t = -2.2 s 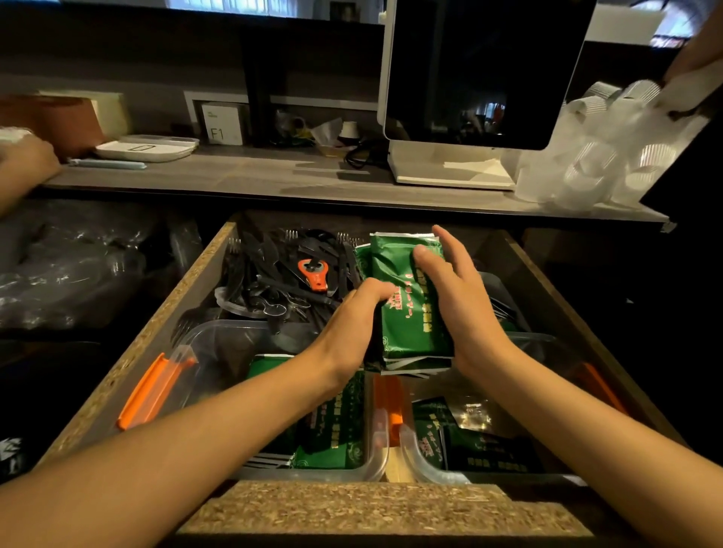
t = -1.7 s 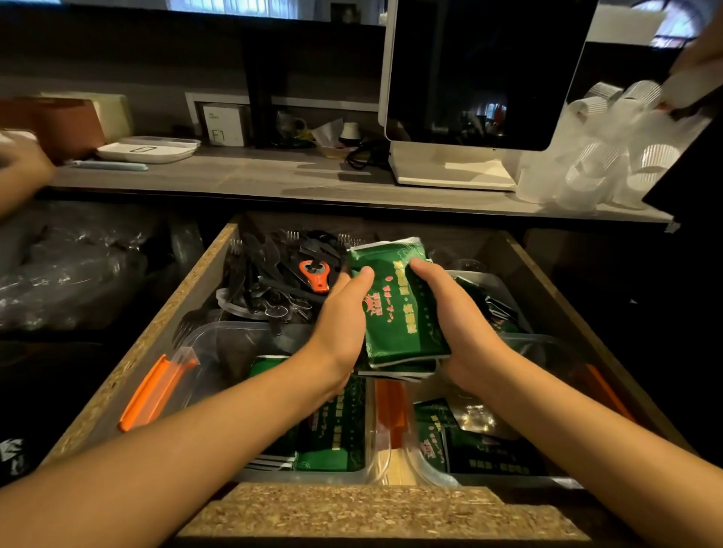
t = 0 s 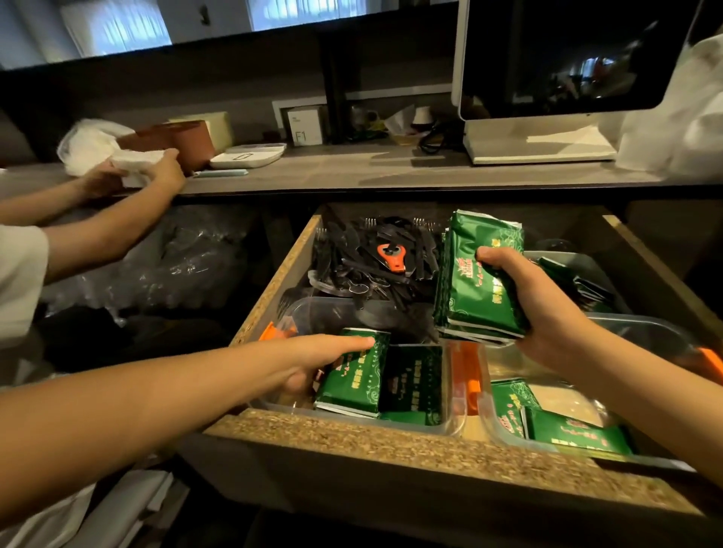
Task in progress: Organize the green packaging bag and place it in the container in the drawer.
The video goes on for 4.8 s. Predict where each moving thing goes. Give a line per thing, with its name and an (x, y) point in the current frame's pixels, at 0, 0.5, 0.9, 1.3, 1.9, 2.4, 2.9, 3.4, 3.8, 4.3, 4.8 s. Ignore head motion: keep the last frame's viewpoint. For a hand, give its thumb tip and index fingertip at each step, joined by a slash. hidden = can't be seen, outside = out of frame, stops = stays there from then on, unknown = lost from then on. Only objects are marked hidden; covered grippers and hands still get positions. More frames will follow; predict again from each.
stack of green packets: (482, 277) (481, 279) (484, 279) (486, 279) (486, 279) (494, 273) (492, 276) (490, 275) (489, 275) (421, 262) (216, 272)
stack of green packets: (354, 374) (352, 369) (351, 366) (349, 362) (354, 375) (342, 387) (333, 387) (350, 385) (348, 379) (331, 377) (312, 368)
right hand: (472, 254)/(462, 269) (466, 257)/(458, 272) (471, 255)/(459, 269) (472, 255)/(461, 269) (471, 256)/(458, 268) (480, 249)/(468, 262) (478, 251)/(466, 264) (480, 248)/(473, 264) (478, 249)/(471, 265) (415, 231)/(391, 260) (325, 348)/(341, 347)

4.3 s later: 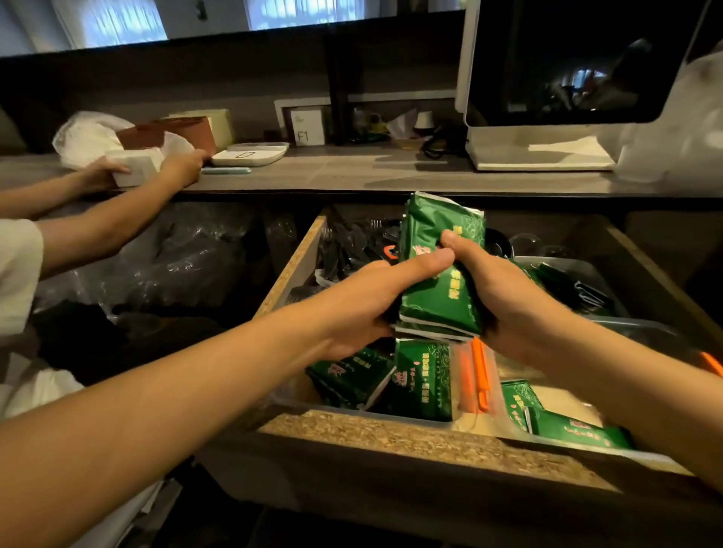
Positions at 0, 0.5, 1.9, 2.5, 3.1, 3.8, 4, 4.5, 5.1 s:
stack of green packets: (441, 267) (233, 271) (239, 295) (215, 285) (273, 265) (213, 278) (214, 288) (226, 300) (229, 299)
stack of green packets: (350, 379) (327, 370) (315, 356) (328, 347) (346, 263) (348, 325) (323, 346) (322, 377) (308, 373)
left hand: (454, 264)/(462, 285) (249, 271)/(263, 276) (248, 295)/(249, 287) (217, 281)/(249, 273) (268, 259)/(306, 258) (211, 273)/(243, 270) (212, 284)/(245, 275) (221, 297)/(254, 288) (225, 296)/(257, 290)
right hand: (435, 236)/(408, 264) (337, 349)/(352, 348) (310, 348)/(319, 360) (343, 338)/(342, 341) (366, 250)/(350, 265) (347, 326)/(356, 324) (321, 354)/(328, 317) (327, 369)/(328, 378) (329, 393)/(313, 329)

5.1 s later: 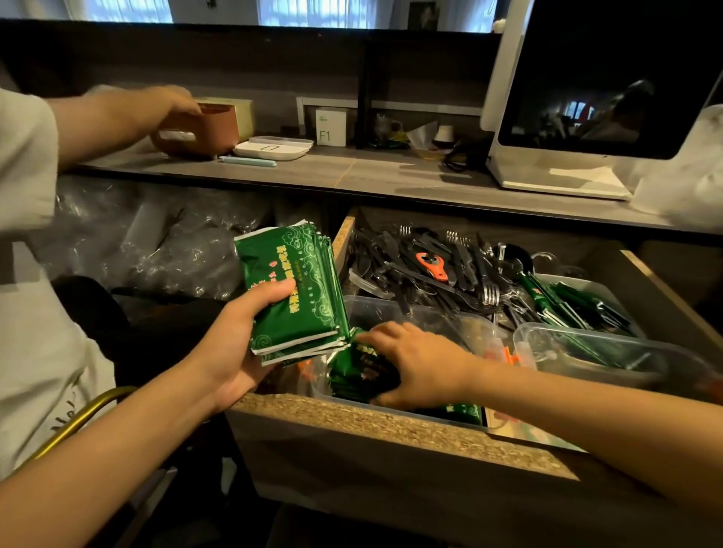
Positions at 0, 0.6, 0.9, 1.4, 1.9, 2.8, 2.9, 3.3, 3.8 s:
stack of green packets: (291, 290) (293, 292) (292, 292) (294, 294) (297, 298) (418, 291) (428, 293) (410, 320) (371, 378)
stack of green packets: (364, 371) (367, 370) (365, 366) (377, 361) (379, 355) (408, 346) stops
left hand: (293, 287)/(316, 284) (296, 288)/(319, 285) (296, 289)/(318, 285) (301, 289)/(322, 284) (305, 295)/(327, 292) (442, 292)/(454, 293) (452, 288)/(463, 299) (393, 295)/(390, 305) (354, 353)/(351, 321)
right hand: (370, 393)/(353, 328) (377, 366)/(350, 325) (380, 394)/(350, 318) (358, 336)/(345, 380) (352, 337)/(340, 386) (482, 263)/(437, 286) (454, 280)/(429, 296) (424, 316)/(437, 320) (387, 365)/(387, 376)

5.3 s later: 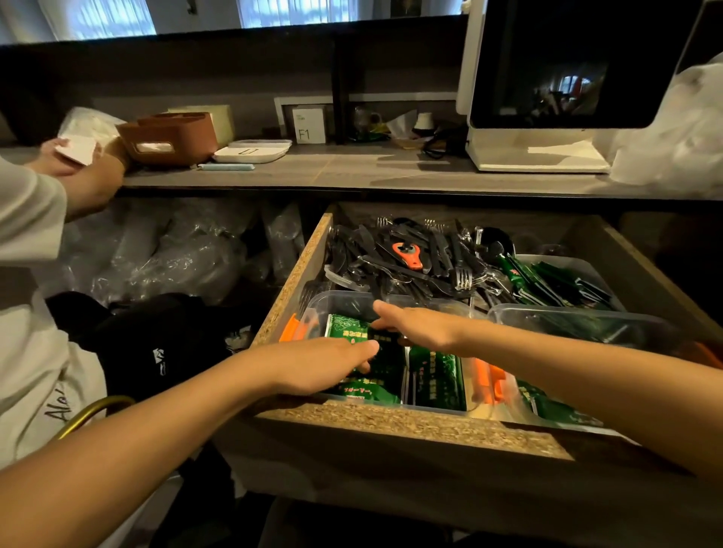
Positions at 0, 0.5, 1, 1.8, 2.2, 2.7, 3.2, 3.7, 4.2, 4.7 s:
bunch of green packets: (554, 408) (554, 408) (554, 408) (554, 408) (554, 408) (554, 408) (555, 403) (571, 354) (550, 275) (539, 282)
left hand: (377, 341)/(374, 368) (380, 303)/(387, 344) (396, 308)/(390, 329) (383, 295)/(381, 341) (464, 228)/(493, 255) (537, 278)/(544, 291) (515, 276)/(531, 288) (514, 262)/(510, 259) (527, 271)/(545, 277) (563, 280)/(543, 287)
right hand: (372, 303)/(369, 325) (429, 282)/(423, 326) (407, 301)/(421, 315) (414, 286)/(405, 324) (553, 208)/(510, 234) (540, 358)/(546, 371) (525, 409)/(519, 394) (519, 320)/(535, 335) (567, 214)/(555, 225) (565, 229)/(544, 240)

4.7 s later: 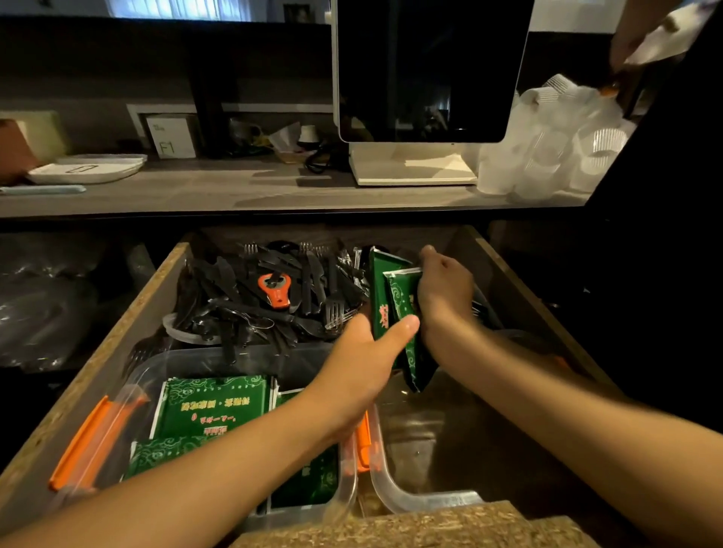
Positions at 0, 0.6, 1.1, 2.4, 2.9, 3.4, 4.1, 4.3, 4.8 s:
bunch of green packets: (400, 314) (369, 272) (337, 268) (343, 279) (363, 282) (362, 287) (366, 284) (370, 287) (350, 289)
left hand: (423, 311)/(410, 316) (363, 259)/(350, 272) (344, 283)/(364, 271) (358, 280)/(375, 277) (360, 279)/(346, 281) (370, 261)/(339, 274) (383, 279)/(362, 265) (376, 282)/(364, 274) (352, 279)/(340, 283)
right hand: (429, 247)/(412, 260) (394, 244)/(392, 256) (460, 228)/(455, 238) (356, 274)/(357, 259) (387, 265)/(387, 261) (378, 278)/(371, 270) (368, 272)/(360, 271) (399, 240)/(371, 265) (400, 334)/(408, 312)

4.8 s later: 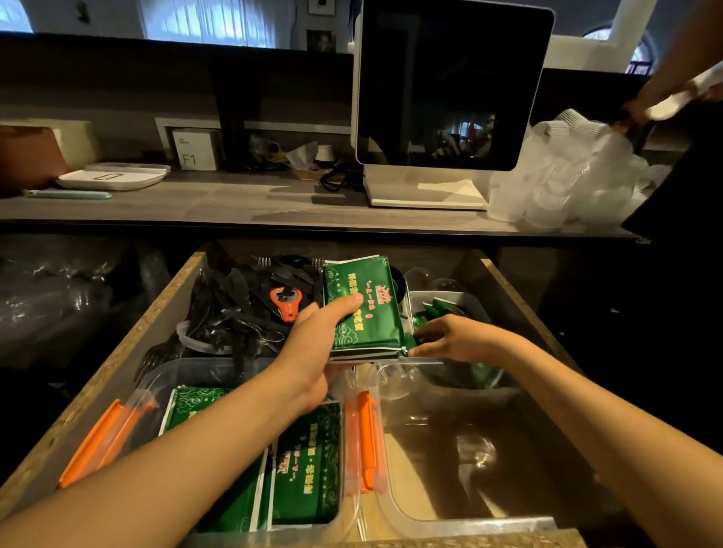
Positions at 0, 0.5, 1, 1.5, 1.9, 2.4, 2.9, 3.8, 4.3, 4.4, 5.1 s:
bunch of green packets: (361, 307) (360, 307) (367, 319) (385, 321) (381, 315) (361, 311) (364, 318) (369, 316) (369, 321) (370, 325) (358, 309)
few green packets: (427, 330) (437, 300) (400, 310) (387, 319) (381, 313) (361, 309) (364, 316) hidden hidden hidden hidden
few green packets: hidden hidden hidden hidden hidden (440, 333) (445, 319) (373, 298) (369, 315) (370, 320) (358, 306)
left hand: (364, 297)/(351, 300) (361, 296)/(353, 294) (369, 270)/(347, 274) (390, 292)/(369, 282) (383, 311)/(378, 306) (373, 293)/(352, 301) (379, 299)/(361, 309) (376, 280)/(365, 295) (324, 278)/(360, 286) (327, 279)/(365, 288) (368, 299)/(355, 302)
right hand: (406, 354)/(415, 333) (436, 271)/(440, 281) (406, 269)/(402, 283) (411, 280)/(390, 277) (398, 268)/(370, 282) (444, 339)/(457, 328) (454, 299)/(459, 312) (407, 264)/(404, 248) (376, 302)/(361, 273) (374, 309)/(364, 270) (443, 311)/(452, 303)

